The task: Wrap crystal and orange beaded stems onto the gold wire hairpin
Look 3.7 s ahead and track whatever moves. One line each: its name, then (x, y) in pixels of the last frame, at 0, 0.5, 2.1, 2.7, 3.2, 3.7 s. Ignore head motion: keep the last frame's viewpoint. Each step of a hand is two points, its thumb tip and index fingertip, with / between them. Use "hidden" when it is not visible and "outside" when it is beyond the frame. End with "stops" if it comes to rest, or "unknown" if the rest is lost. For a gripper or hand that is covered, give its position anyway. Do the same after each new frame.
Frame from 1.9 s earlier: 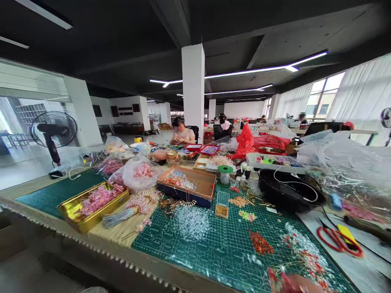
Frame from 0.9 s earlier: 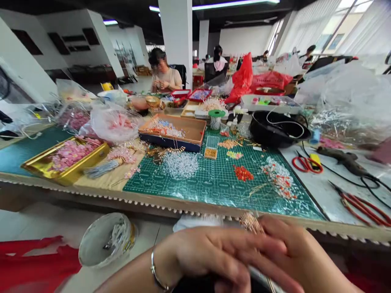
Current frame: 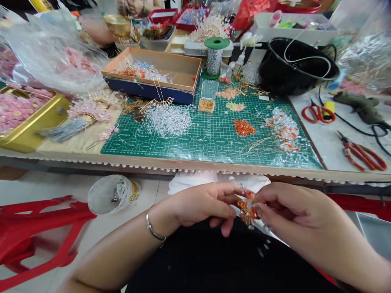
gold wire hairpin with crystal and orange beaded stems: (247, 212) (239, 212) (250, 179) (230, 164) (269, 76) (309, 39)
red-handled pliers: (359, 153) (359, 153) (359, 153) (359, 153) (355, 151) outside
left hand: (238, 221)/(258, 197) (251, 199)/(248, 208) (257, 161)/(253, 187) (243, 148)/(235, 164) (287, 58)/(274, 77) (335, 17)/(315, 41)
right hand: (258, 202)/(256, 215) (258, 198)/(254, 206) (280, 178)/(266, 176) (294, 161)/(279, 164) (353, 149)/(355, 147) (373, 55)/(350, 73)

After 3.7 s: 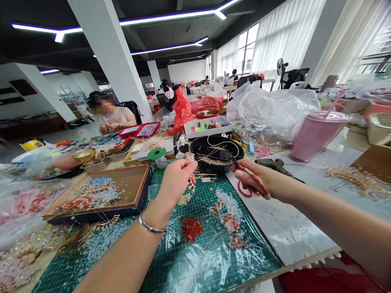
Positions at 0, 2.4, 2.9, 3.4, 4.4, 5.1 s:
gold wire hairpin with crystal and orange beaded stems: (191, 174) outside outside outside outside outside
red-handled pliers: (249, 177) (253, 257) stops
left hand: (197, 163)/(196, 172) outside outside outside outside outside

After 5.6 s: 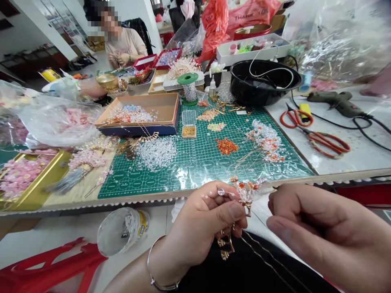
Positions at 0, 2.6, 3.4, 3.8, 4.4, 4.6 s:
gold wire hairpin with crystal and orange beaded stems: (238, 212) (236, 216) stops
left hand: (249, 204)/(237, 202) (245, 213)/(233, 209) (245, 218)/(233, 215) (245, 215)/(235, 213) stops
right hand: (259, 216)/(291, 231) (275, 227)/(270, 232) (272, 228)/(273, 237) (272, 225)/(273, 233) (266, 227)/(264, 234) (268, 227)/(266, 236)

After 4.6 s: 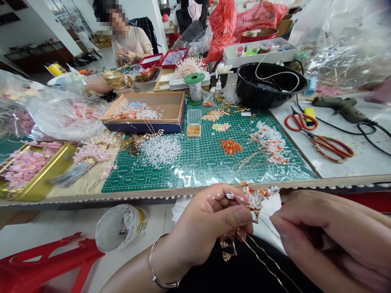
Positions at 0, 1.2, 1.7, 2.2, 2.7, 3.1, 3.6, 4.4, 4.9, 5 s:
gold wire hairpin with crystal and orange beaded stems: (246, 213) (247, 204) (250, 205) (250, 207) (247, 203) (250, 204) (251, 207) (247, 205) stops
left hand: (256, 210)/(243, 206) (269, 215)/(240, 205) (273, 217)/(241, 207) (279, 228)/(245, 209) (260, 210)/(241, 200) (261, 212)/(242, 201) (269, 217)/(243, 205) (255, 215)/(241, 207) (258, 212)/(241, 202) (260, 213)/(241, 203)
right hand: (279, 222)/(277, 230) (277, 225)/(273, 225) (277, 225)/(274, 229) (274, 222)/(279, 224) (271, 226)/(275, 224) (282, 232)/(278, 233) (283, 231)/(283, 234) (271, 221)/(270, 221) (279, 226)/(269, 220) (281, 227)/(271, 224)

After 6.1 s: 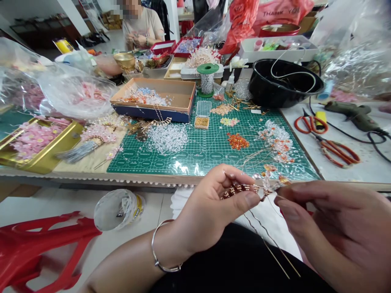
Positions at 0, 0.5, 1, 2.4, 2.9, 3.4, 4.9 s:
gold wire hairpin with crystal and orange beaded stems: (254, 189) (259, 194) (260, 195) (245, 182) (246, 179) (241, 178) (243, 184)
left hand: (268, 194)/(248, 186) (286, 207)/(257, 191) (281, 200)/(255, 196) (248, 177)/(231, 176) (258, 180)/(237, 177) (248, 178)/(230, 176) (252, 186)/(231, 182)

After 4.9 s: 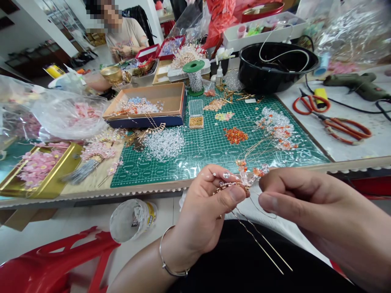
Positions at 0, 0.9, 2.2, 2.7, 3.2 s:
gold wire hairpin with crystal and orange beaded stems: (241, 186) (240, 186) (253, 192) stops
left hand: (248, 188)/(229, 185) (247, 190)/(236, 185) (261, 198)/(244, 195) (263, 198)/(246, 195) (259, 197)/(243, 193)
right hand: (253, 187)/(275, 203) (266, 199)/(267, 204) (276, 218)/(295, 241) (283, 213)/(290, 214) (278, 197)/(280, 205)

